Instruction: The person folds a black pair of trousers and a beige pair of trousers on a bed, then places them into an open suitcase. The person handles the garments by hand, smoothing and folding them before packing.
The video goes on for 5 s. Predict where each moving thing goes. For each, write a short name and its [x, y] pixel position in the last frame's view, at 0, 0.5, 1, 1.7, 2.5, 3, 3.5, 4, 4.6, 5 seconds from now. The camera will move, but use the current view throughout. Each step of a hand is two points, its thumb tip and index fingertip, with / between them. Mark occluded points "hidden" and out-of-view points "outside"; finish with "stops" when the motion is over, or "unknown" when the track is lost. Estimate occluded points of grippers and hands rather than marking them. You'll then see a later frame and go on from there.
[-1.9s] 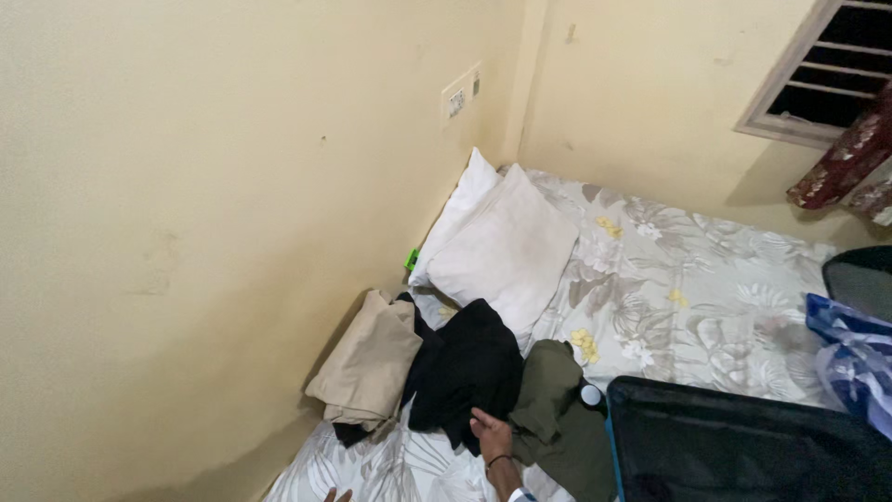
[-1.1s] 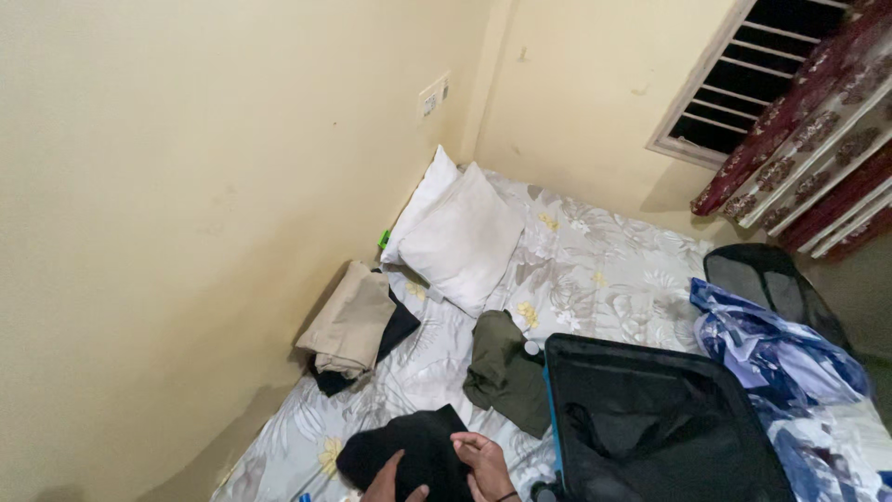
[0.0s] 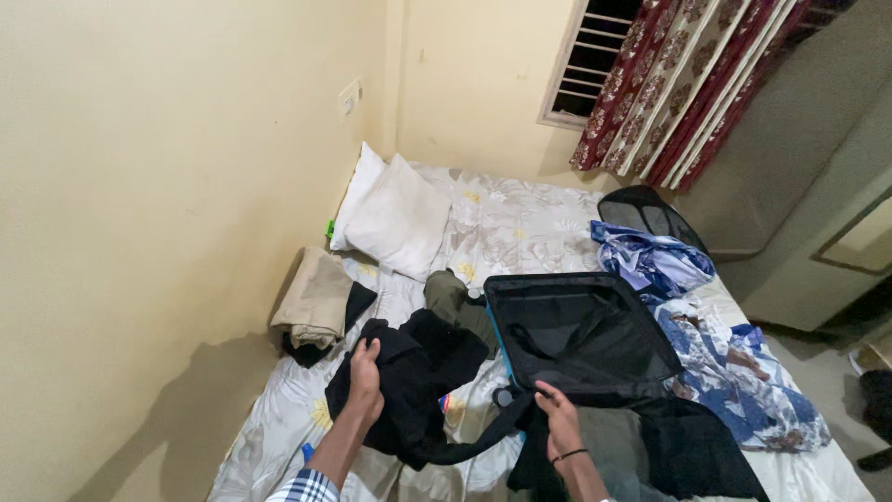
black trousers: [413, 383] [439, 399] [457, 417] [473, 388] [497, 416] [505, 433] [502, 446] [502, 458] [516, 452] [553, 448]
left hand: [376, 340]/[371, 335] [414, 335]/[429, 335] [447, 361]/[469, 381] [412, 364]/[441, 380] [474, 362]/[443, 327] [491, 367]/[454, 329] [445, 394]/[417, 375] [459, 385]/[422, 366] [455, 430]/[449, 415] [533, 426]/[527, 399]
right hand: [536, 393]/[535, 380] [502, 388]/[496, 384] [479, 403]/[462, 403] [523, 353]/[509, 335] [573, 392]/[557, 385] [552, 408]/[551, 409] [569, 400]/[563, 411] [573, 428]/[573, 427] [594, 359]/[596, 353] [618, 365]/[618, 356]

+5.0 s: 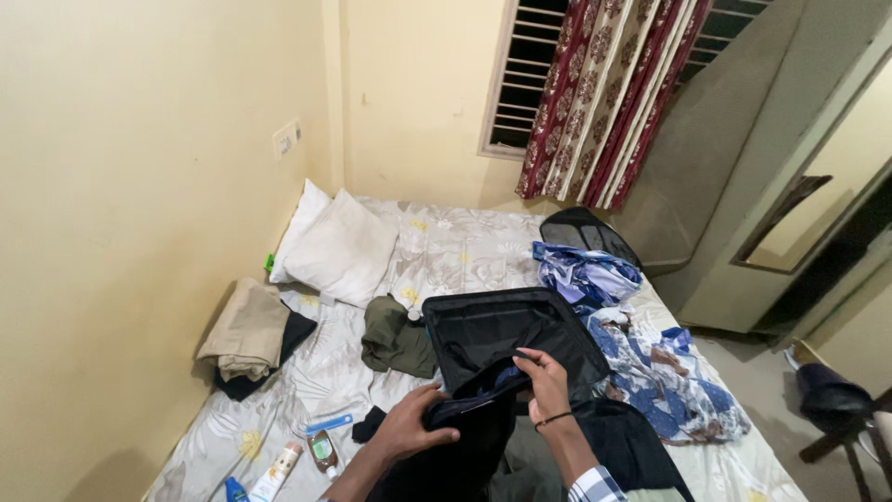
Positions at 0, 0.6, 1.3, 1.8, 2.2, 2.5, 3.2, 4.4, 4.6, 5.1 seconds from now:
black trousers: [460, 443] [483, 459] [473, 448] [456, 443] [459, 445] [469, 437] [468, 439] [457, 428] [458, 427] [457, 415]
left hand: [440, 423]/[438, 399] [475, 422]/[467, 415] [461, 375]/[454, 354] [449, 358]/[443, 359] [445, 394]/[436, 365] [420, 424]/[415, 406] [413, 431]/[394, 386] [397, 380]/[380, 376] [392, 392]/[370, 377] [382, 358]/[379, 355]
right hand: [518, 359]/[518, 351] [537, 382]/[535, 384] [539, 398]/[541, 390] [511, 405]/[519, 397] [520, 392]/[523, 378] [530, 367]/[533, 356] [548, 371]/[551, 358] [556, 374]/[568, 371] [559, 373]/[568, 369] [564, 365]/[566, 363]

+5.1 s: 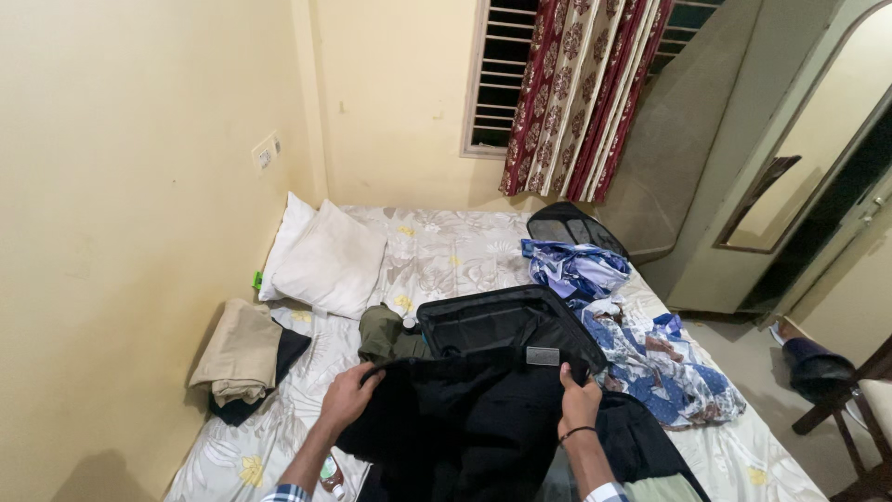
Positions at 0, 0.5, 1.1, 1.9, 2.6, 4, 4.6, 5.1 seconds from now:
black trousers: [460, 425] [458, 422] [441, 411] [397, 385] [385, 401] [420, 401] stops
left hand: [379, 373]/[375, 370] [383, 357]/[380, 358] [386, 406]/[387, 387] [333, 358]/[338, 339] [372, 382]/[370, 351] [410, 369]/[411, 348] [404, 370]/[408, 368] [404, 371]/[409, 367]
right hand: [563, 366]/[565, 364] [534, 374]/[538, 368] [508, 374]/[511, 368] [471, 318]/[475, 309] [403, 365]/[406, 347] [414, 404]/[429, 366] [428, 385]/[430, 389] [418, 400]/[436, 366]

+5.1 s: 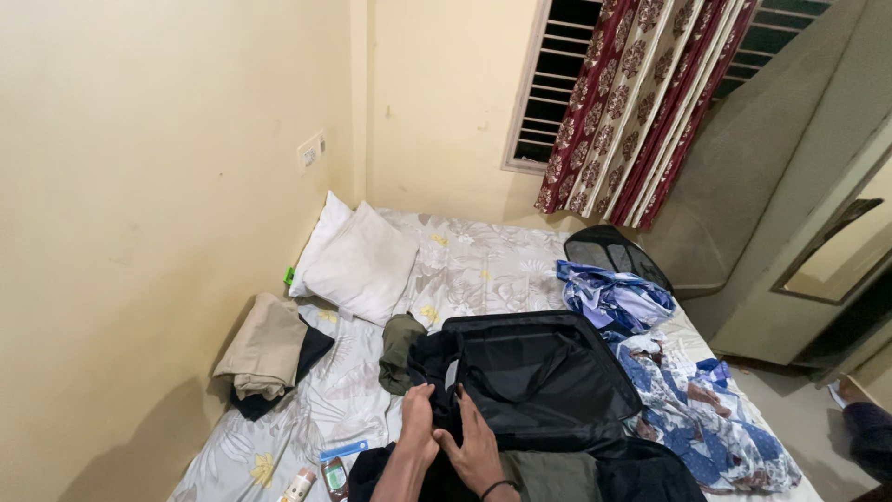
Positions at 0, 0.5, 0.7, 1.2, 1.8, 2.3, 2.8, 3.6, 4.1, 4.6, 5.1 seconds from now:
black trousers: [443, 418] [456, 434] [452, 426] [483, 428] [473, 401] [446, 365] [442, 376] [458, 394] [428, 388] [448, 389] [457, 397]
left hand: [429, 386]/[433, 383] [444, 381]/[446, 372] [423, 387]/[409, 353] [427, 393]/[438, 361] [438, 343]/[436, 299] [444, 288]/[438, 263] [402, 303]/[381, 277] [405, 362]/[422, 373] [408, 304]/[415, 296] [397, 344]/[398, 316] [398, 356]/[401, 313]
right hand: [442, 421]/[463, 387] [470, 405]/[475, 401] [489, 390]/[489, 401] [529, 377]/[527, 395] [560, 360]/[553, 376] [510, 375]/[522, 360] [500, 358]/[492, 349] [518, 361]/[511, 349] [490, 402]/[468, 399] [518, 354]/[514, 355] [530, 358]/[526, 350]

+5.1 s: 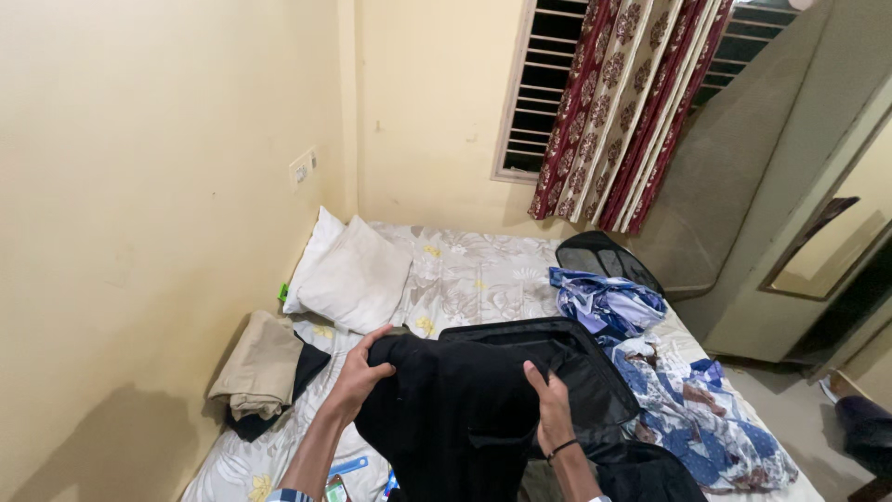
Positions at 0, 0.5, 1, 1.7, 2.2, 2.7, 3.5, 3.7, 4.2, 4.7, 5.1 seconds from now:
black trousers: [453, 411] [451, 424] [427, 419] [429, 414] [426, 409] [444, 395] [455, 414] [447, 404] [461, 401] [459, 412] [453, 397]
left hand: [393, 372]/[395, 328] [393, 378]/[395, 352] [404, 345]/[391, 334] [431, 329]/[423, 314] [408, 316]/[402, 299] [379, 338]/[379, 326] [419, 375]/[416, 344] [416, 377]/[412, 330] [429, 412]/[379, 327] [440, 388]/[460, 341] [439, 366]/[425, 340]
right hand: [524, 369]/[521, 361] [493, 399]/[510, 351] [505, 382]/[525, 364] [489, 435]/[499, 421] [492, 405]/[493, 404] [515, 372]/[491, 379] [542, 381]/[510, 384] [524, 388]/[509, 387] [523, 386]/[510, 387] [516, 371]/[504, 368] [505, 371]/[517, 346]

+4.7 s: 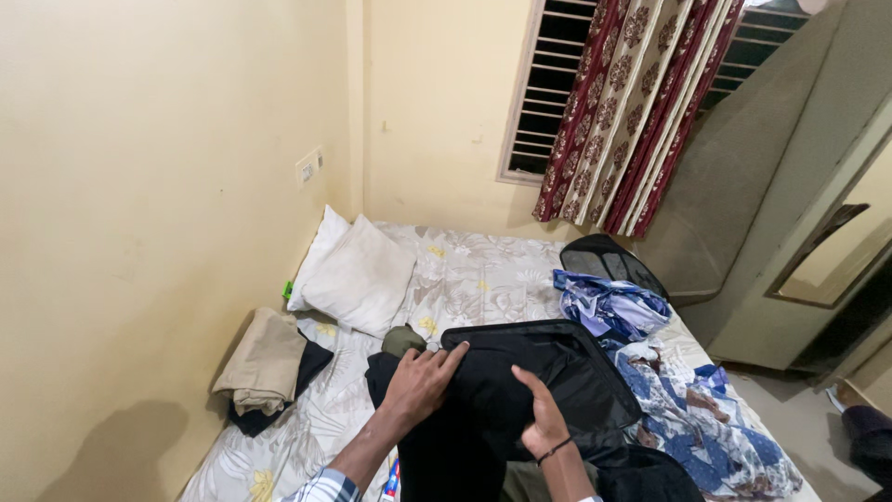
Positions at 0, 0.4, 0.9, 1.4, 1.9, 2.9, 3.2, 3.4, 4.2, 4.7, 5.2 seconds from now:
black trousers: [460, 411] [454, 396] [428, 373] [413, 389] [403, 382] [432, 391] [426, 403] [420, 407] [396, 399] [402, 399] [408, 396]
left hand: [442, 387]/[463, 340] [441, 365]/[427, 339] [418, 339]/[401, 344] [382, 372]/[410, 369] [369, 358]/[410, 362] [381, 429]/[397, 435] [390, 438]/[415, 440] [377, 428]/[406, 422] [345, 377]/[369, 364] [350, 377]/[357, 355] [390, 368]/[383, 348]
right hand: [518, 371]/[505, 368] [506, 371]/[519, 347] [459, 388]/[472, 363] [434, 376]/[453, 361] [435, 359]/[424, 373] [461, 373]/[459, 360] [460, 381]/[455, 366] [461, 381]/[451, 370] [455, 386]/[437, 388] [452, 403]/[453, 384] [431, 409]/[437, 373]

